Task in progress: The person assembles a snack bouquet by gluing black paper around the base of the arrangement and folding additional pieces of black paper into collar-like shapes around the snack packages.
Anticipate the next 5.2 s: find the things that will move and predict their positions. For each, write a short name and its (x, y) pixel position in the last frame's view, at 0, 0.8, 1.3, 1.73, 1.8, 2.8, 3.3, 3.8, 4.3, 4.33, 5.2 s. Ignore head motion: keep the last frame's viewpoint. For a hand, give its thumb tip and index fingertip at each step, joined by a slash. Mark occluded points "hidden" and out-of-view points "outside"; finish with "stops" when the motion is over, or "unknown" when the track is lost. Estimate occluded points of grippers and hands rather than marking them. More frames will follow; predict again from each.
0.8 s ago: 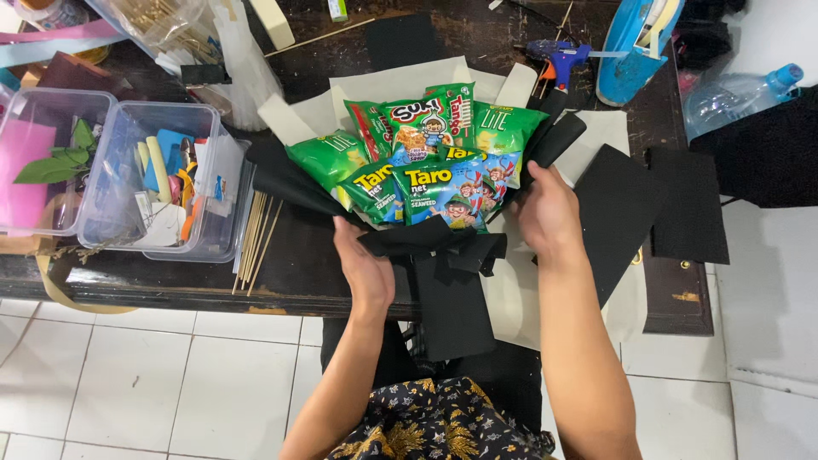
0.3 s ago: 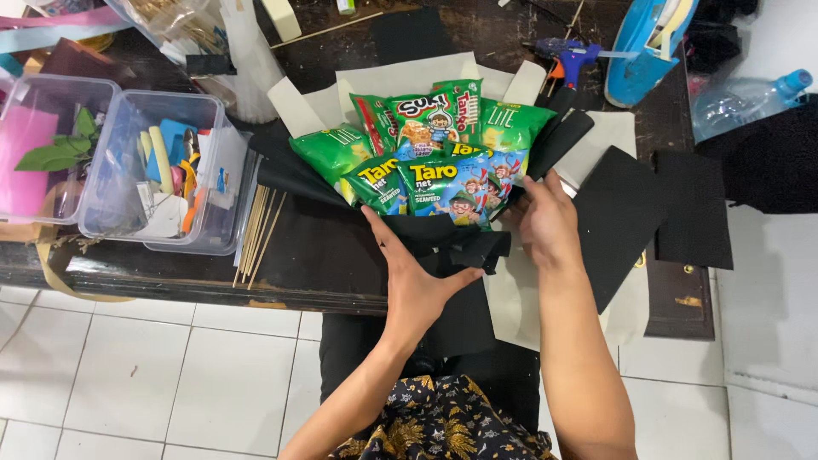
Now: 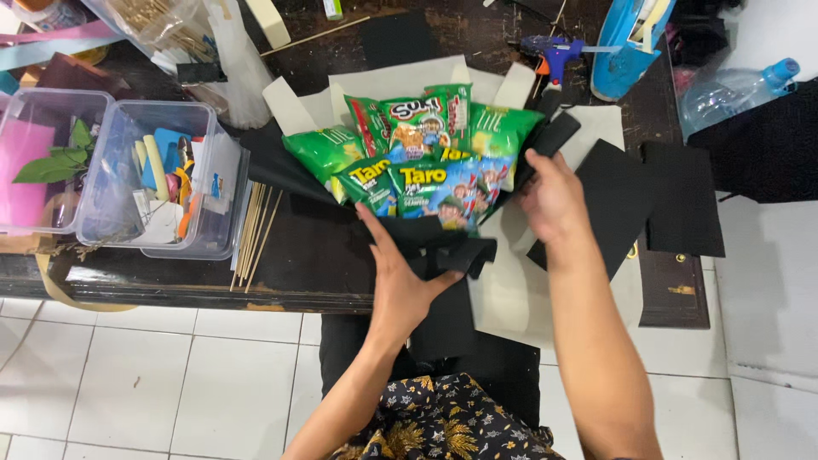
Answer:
snack bouquet wrapped in black paper: (415, 176) (415, 200) (416, 191) (433, 168) (432, 166) (424, 186) (423, 183) (423, 177) (425, 179) (427, 177) (432, 187)
blue hot glue gun: (556, 51) (556, 51) (556, 51) (556, 51) (556, 51) (556, 51) (559, 45) (627, 41) (544, 39) stops
left hand: (458, 273)/(351, 199) (414, 278)/(318, 220) (419, 265)/(328, 217) (438, 237)/(344, 184) (436, 233)/(343, 182) (450, 301)/(370, 226) (453, 299)/(372, 235) (451, 296)/(374, 232) (454, 298)/(374, 236) (454, 297)/(374, 236) (359, 265)/(330, 246)
right hand: (528, 147)/(550, 144) (541, 114)/(546, 103) (578, 174)/(586, 170) (618, 193)/(640, 179) (613, 210)/(634, 199) (584, 195)/(594, 187) (548, 71)/(571, 78) (608, 80)/(609, 93) (538, 64)/(571, 63) (540, 61)/(571, 64) (640, 130)/(641, 135)

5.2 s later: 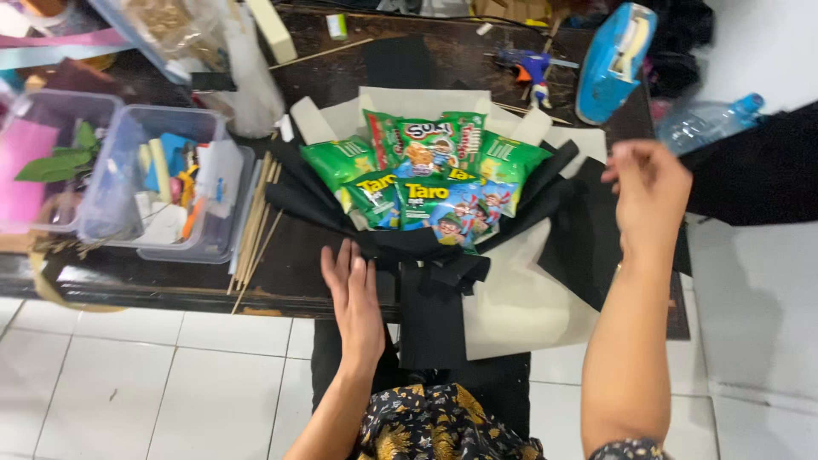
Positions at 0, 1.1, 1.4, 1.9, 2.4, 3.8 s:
snack bouquet wrapped in black paper: (426, 194) (421, 192) (424, 191) (431, 184) (443, 119) (430, 161)
left hand: (354, 266)/(325, 248) (410, 280)/(340, 210) (416, 268)/(336, 209) (421, 266)/(345, 205) (446, 228)/(360, 158) (407, 253)/(363, 215)
right hand: (619, 147)/(619, 151) (532, 219)/(511, 205) (525, 223)/(511, 204) (540, 230)/(525, 208) (569, 171)/(553, 143) (606, 244)/(629, 228)

